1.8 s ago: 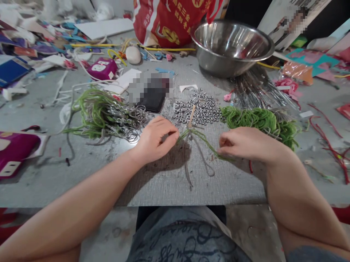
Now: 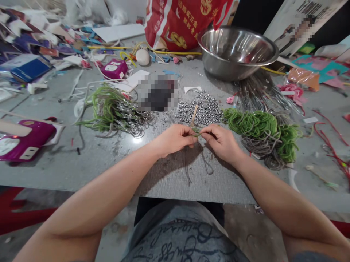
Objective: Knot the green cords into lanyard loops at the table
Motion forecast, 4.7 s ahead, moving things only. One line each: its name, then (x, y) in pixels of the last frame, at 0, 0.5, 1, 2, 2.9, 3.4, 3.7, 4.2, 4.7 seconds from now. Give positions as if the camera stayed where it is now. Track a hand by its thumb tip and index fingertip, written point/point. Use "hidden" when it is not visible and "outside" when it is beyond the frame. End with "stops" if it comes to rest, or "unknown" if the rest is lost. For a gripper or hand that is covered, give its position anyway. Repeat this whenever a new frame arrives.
left hand: (199, 139)/(195, 144) (195, 137)/(192, 142) (195, 140)/(194, 145) (196, 135)/(193, 141) (193, 132)/(190, 138) (187, 138)/(189, 139) stops
right hand: (202, 134)/(199, 136) (206, 130)/(201, 131) (199, 137)/(190, 134) (202, 136)/(197, 134) (197, 135)/(194, 137) (196, 139)/(196, 141) (197, 137)/(197, 140) (198, 135)/(197, 139) (194, 135)/(193, 137)

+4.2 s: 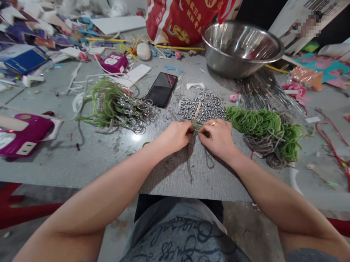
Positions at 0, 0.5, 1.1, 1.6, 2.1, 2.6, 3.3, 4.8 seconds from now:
green and grey cord lanyard: (196, 130) (195, 129) (195, 130) (194, 130) (189, 132) (192, 133) (193, 132) (186, 132)
left hand: (189, 134)/(192, 134) (190, 134)/(192, 136) (190, 136)/(192, 138) (187, 135)/(188, 138) (176, 133)/(177, 135) (188, 136)/(188, 132) (184, 135)/(189, 139) (164, 141)/(165, 143)
right hand: (200, 133)/(199, 136) (196, 133)/(194, 134) (195, 139)/(193, 132) (193, 138)/(191, 132) (196, 136)/(195, 134) (197, 135)/(195, 135) (200, 137)/(195, 134) (187, 159)/(183, 141)

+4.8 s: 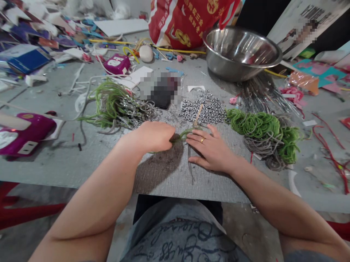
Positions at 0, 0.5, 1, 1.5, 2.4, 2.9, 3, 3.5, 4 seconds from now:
green and grey cord lanyard: (187, 134) (185, 134) (189, 132) (193, 135) (199, 133) stops
left hand: (166, 142)/(166, 144) (166, 138)/(170, 136) (169, 121)/(176, 113) (189, 119)/(191, 112) (196, 128)/(202, 115) (193, 114)/(200, 119) (196, 116)/(202, 125) (199, 116)/(197, 133) (193, 129)/(191, 136)
right hand: (188, 160)/(185, 142) (186, 162)/(181, 138) (186, 164)/(183, 147) (191, 143)/(196, 128) (204, 129)/(203, 137) (209, 129)/(206, 133) (210, 129)/(206, 132) (229, 112)/(226, 123) (230, 110)/(229, 113)

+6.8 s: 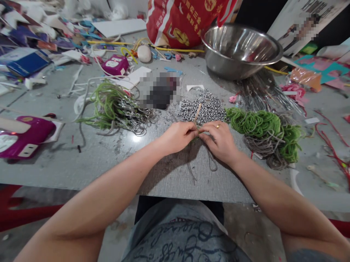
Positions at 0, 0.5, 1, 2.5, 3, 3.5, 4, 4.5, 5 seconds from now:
left hand: (196, 132)/(194, 138) (200, 134)/(199, 140) (193, 136)/(192, 141) (193, 138)/(193, 140) (192, 138)/(191, 140) (193, 137)/(192, 141) (193, 136)/(191, 141) (194, 136)/(194, 141) (194, 140)/(195, 138)
right hand: (200, 133)/(198, 134) (202, 130)/(204, 140) (198, 138)/(197, 137) (198, 138)/(192, 132) (198, 139)/(193, 127) (197, 139)/(192, 127) (201, 137)/(193, 125) (199, 137)/(199, 141) (200, 138)/(200, 142)

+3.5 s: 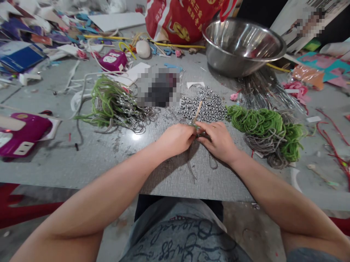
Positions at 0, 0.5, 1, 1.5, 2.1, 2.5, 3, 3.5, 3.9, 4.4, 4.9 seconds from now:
left hand: (193, 135)/(192, 139) (193, 135)/(191, 139) (194, 135)/(194, 139) (194, 138)/(195, 137) (194, 138)/(195, 137) (195, 138)/(194, 137) (195, 138)/(195, 137) (195, 139)/(195, 137) (187, 131)/(189, 128) (185, 139)/(183, 142) (174, 139)/(174, 144)
right hand: (197, 137)/(192, 125) (202, 136)/(194, 123) (199, 136)/(199, 139) (200, 136)/(200, 141) (205, 135)/(203, 136) (199, 136)/(197, 138) (205, 135)/(203, 137) (219, 126)/(218, 128) (216, 128)/(208, 122) (210, 129)/(206, 132) (226, 129)/(224, 133)

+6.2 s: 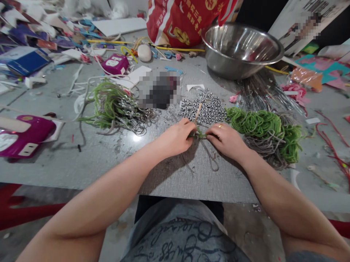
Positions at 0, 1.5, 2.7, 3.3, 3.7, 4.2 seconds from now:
green and grey cord lanyard: (199, 135) (188, 135) (197, 135) (194, 136) stops
left hand: (189, 138)/(193, 134) (163, 135)/(167, 140) (189, 140)/(190, 137) stops
right hand: (207, 135)/(205, 137) (194, 141)/(190, 135) (209, 136)/(202, 134) (198, 147)/(199, 152) (197, 131)/(196, 129) (193, 141)/(190, 138)

